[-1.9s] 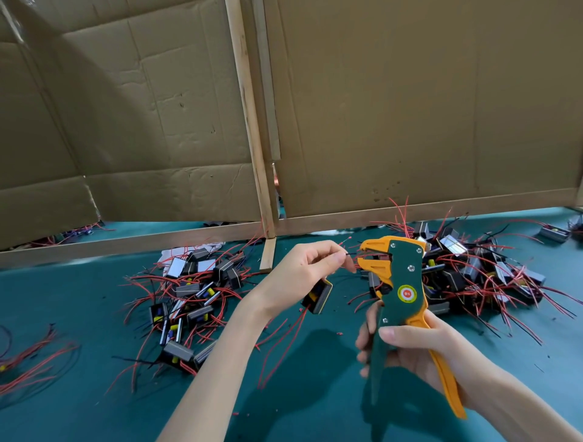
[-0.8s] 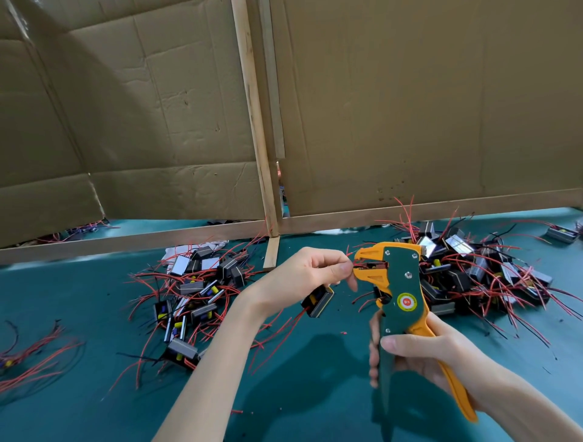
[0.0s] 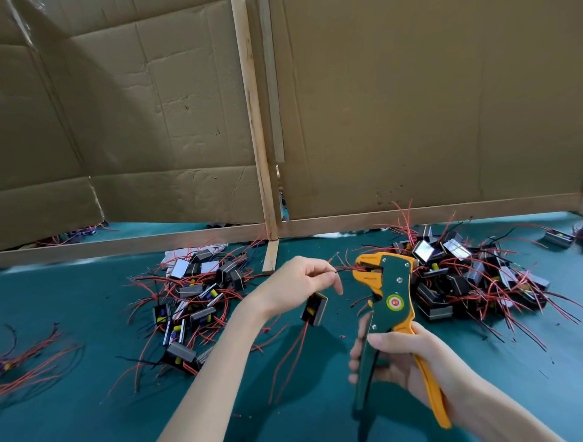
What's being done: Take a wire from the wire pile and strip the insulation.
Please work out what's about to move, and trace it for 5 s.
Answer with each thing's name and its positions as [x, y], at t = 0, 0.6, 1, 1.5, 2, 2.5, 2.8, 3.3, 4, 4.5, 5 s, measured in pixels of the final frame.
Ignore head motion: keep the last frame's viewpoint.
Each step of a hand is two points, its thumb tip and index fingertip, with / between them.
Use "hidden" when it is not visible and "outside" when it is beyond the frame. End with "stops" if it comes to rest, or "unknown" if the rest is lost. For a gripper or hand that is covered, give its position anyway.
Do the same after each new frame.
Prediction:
green and yellow wire stripper: [394, 304] [404, 301] [404, 300] [403, 300] [404, 301] [404, 302] [405, 300] [417, 291] [413, 294] [412, 298] [409, 304]
black module with red wires: [314, 309] [433, 215] [434, 231] [434, 231] [434, 231] [434, 231] [434, 231] [434, 231] hidden hidden hidden
black module with red wires: hidden hidden hidden hidden hidden [322, 301] [323, 316] [322, 307] [315, 299] [300, 302] [294, 304]
left hand: [335, 273]/[341, 292] [426, 218]/[441, 198] [282, 269]/[299, 259] [237, 295]/[241, 293] [244, 245]/[247, 242] [300, 277]/[297, 280] [303, 291]/[323, 264] [339, 275]/[345, 283] [354, 253]/[353, 252] [354, 266]/[357, 263] [352, 266]/[355, 267]
right hand: [365, 357]/[353, 342] [382, 336]/[369, 333] [384, 331]/[372, 332] [382, 331]/[373, 333] [383, 332]/[372, 334] [383, 330]/[372, 333] [386, 330]/[374, 331] [387, 327]/[377, 315] [382, 335]/[369, 322] [378, 345]/[370, 329] [379, 357]/[370, 339]

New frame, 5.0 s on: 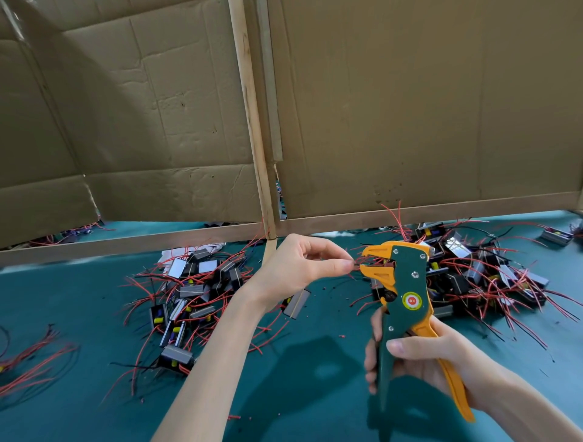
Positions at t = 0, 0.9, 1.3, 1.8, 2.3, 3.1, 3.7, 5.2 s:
green and yellow wire stripper: [411, 303] [401, 303] [407, 292] [408, 299] [408, 300] [397, 303] [398, 299] [408, 298]
black module with red wires: [294, 303] [303, 322] [314, 301] [329, 309] [323, 319] hidden hidden hidden
left hand: [352, 264]/[355, 266] [340, 283]/[339, 288] [339, 254]/[338, 258] [357, 258]/[354, 265] [352, 269]/[353, 275] [420, 206]/[425, 197] [227, 293]/[245, 289] [286, 289]/[312, 270]
right hand: [381, 357]/[371, 339] [367, 349]/[362, 348] [381, 344]/[367, 325] [380, 350]/[365, 330] [369, 344]/[380, 357] [382, 327]/[361, 319] [380, 313]/[366, 310] [375, 328]/[374, 325]

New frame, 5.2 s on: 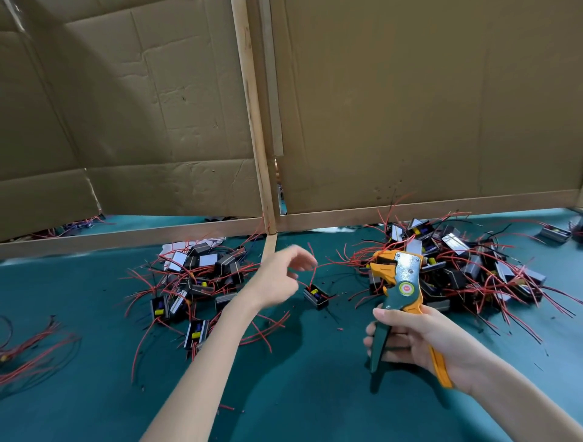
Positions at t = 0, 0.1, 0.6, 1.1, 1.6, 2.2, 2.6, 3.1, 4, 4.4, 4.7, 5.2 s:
green and yellow wire stripper: [405, 292] [405, 291] [405, 289] [405, 291] [398, 298] [390, 305] [395, 311] [400, 299] [389, 308] [404, 306] [395, 301] [406, 291]
black module with red wires: [316, 296] [316, 296] [323, 285] [312, 266] [306, 275] [299, 284] [297, 286] [318, 296] hidden hidden [296, 285] [385, 215]
left hand: [285, 282]/[311, 264] [303, 298]/[330, 287] [337, 257]/[331, 250] [335, 242]/[342, 239] [342, 254]/[344, 260] [339, 266]/[337, 273] [336, 264]/[333, 268] [342, 267]/[346, 278] [343, 266]/[347, 283] [341, 272]/[348, 285] [324, 257]/[337, 276] [379, 197]/[394, 192]
right hand: [373, 321]/[372, 318] [373, 321]/[371, 319] [367, 337]/[364, 317] [373, 350]/[362, 321] [369, 362]/[357, 335] [359, 368]/[358, 339] [347, 359]/[367, 360] [349, 360]/[367, 347] [353, 361]/[354, 348] [348, 342]/[376, 351] [353, 345]/[351, 334] [369, 329]/[364, 321]

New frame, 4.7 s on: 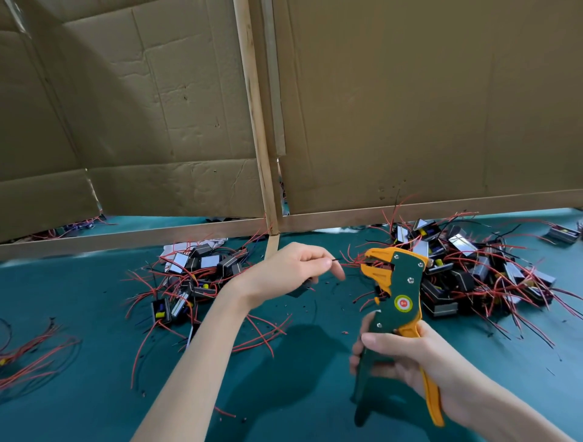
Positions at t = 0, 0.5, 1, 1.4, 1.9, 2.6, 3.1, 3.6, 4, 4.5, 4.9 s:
green and yellow wire stripper: [403, 305] [414, 295] [416, 295] [414, 295] [414, 296] [420, 293] [409, 301] [406, 307] [405, 315] [410, 313] [410, 302]
black module with red wires: [300, 288] [391, 216] [437, 233] stops
black module with red wires: [231, 304] [231, 304] [231, 304] [226, 304] [291, 290] [305, 309] [310, 293] [313, 297] [305, 299] [320, 304] [316, 297]
left hand: [328, 259]/[341, 279] [385, 197]/[400, 192] [381, 241]/[414, 229] [218, 311]/[238, 289] [287, 278]/[273, 271] [327, 300]/[327, 300] [342, 259]/[342, 263] [355, 266]/[354, 272] [347, 275]/[346, 280] [337, 249]/[336, 273] [335, 246]/[334, 268]
right hand: [360, 351]/[357, 340] [375, 334]/[371, 326] [380, 333]/[372, 324] [377, 331]/[372, 323] [379, 331]/[372, 322] [383, 324]/[375, 318] [371, 344]/[368, 333] [371, 357]/[368, 343] [366, 358]/[375, 356] [357, 353]/[377, 362] [363, 346]/[368, 334]

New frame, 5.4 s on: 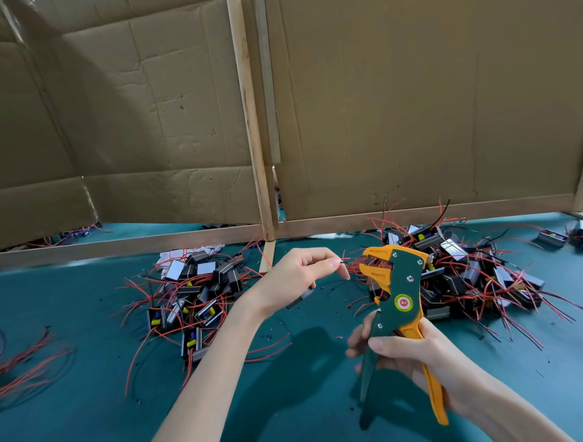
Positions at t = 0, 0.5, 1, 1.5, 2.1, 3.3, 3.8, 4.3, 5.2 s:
green and yellow wire stripper: [403, 304] [403, 308] [397, 314] [392, 326] [381, 313] [390, 296] [388, 294] [384, 293] [365, 308]
black module with red wires: [300, 296] [308, 296] [308, 305] [294, 316] [299, 291] hidden hidden hidden hidden
black module with red wires: hidden hidden hidden hidden hidden [213, 359] [281, 318] [291, 315] hidden
left hand: [340, 257]/[350, 279] [344, 256]/[350, 281] [352, 265]/[350, 294] [341, 282]/[342, 308] [314, 260]/[325, 268] [247, 355]/[248, 348] [262, 304]/[236, 289] [306, 308]/[296, 298] [284, 303]/[285, 299]
right hand: [365, 355]/[358, 339] [364, 357]/[360, 343] [361, 362]/[359, 349] [351, 374]/[363, 369] [358, 368]/[345, 360] [388, 344]/[364, 325] [383, 328]/[359, 316] [373, 313]/[362, 318] [354, 351]/[340, 337]

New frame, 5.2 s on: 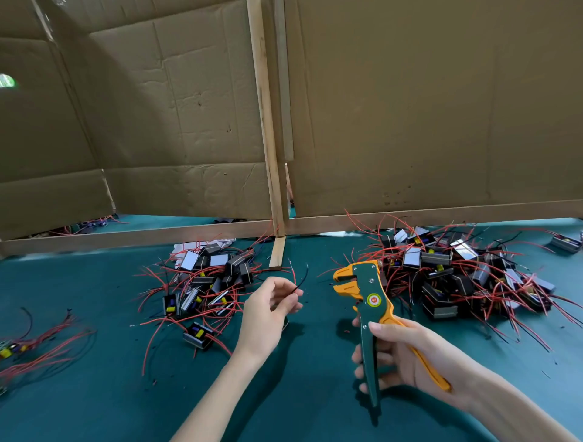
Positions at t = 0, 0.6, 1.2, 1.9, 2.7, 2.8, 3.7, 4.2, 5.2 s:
green and yellow wire stripper: [373, 303] [368, 308] [363, 316] [376, 303] [376, 306] [376, 307] [368, 314] [386, 295] [408, 288]
left hand: [294, 295]/[295, 292] [314, 293]/[316, 293] [312, 292]/[318, 301] [284, 288]/[296, 281] [313, 293]/[318, 297] [311, 291]/[317, 299] [312, 299]/[318, 306] [305, 259]/[316, 267] [251, 263]/[252, 250]
right hand: [362, 342]/[348, 331] [357, 351]/[341, 339] [358, 371]/[340, 357] [359, 361]/[343, 352] [371, 369]/[352, 358] [373, 372]/[354, 360] [339, 387]/[367, 387] [369, 355]/[354, 339] [379, 338]/[359, 319]

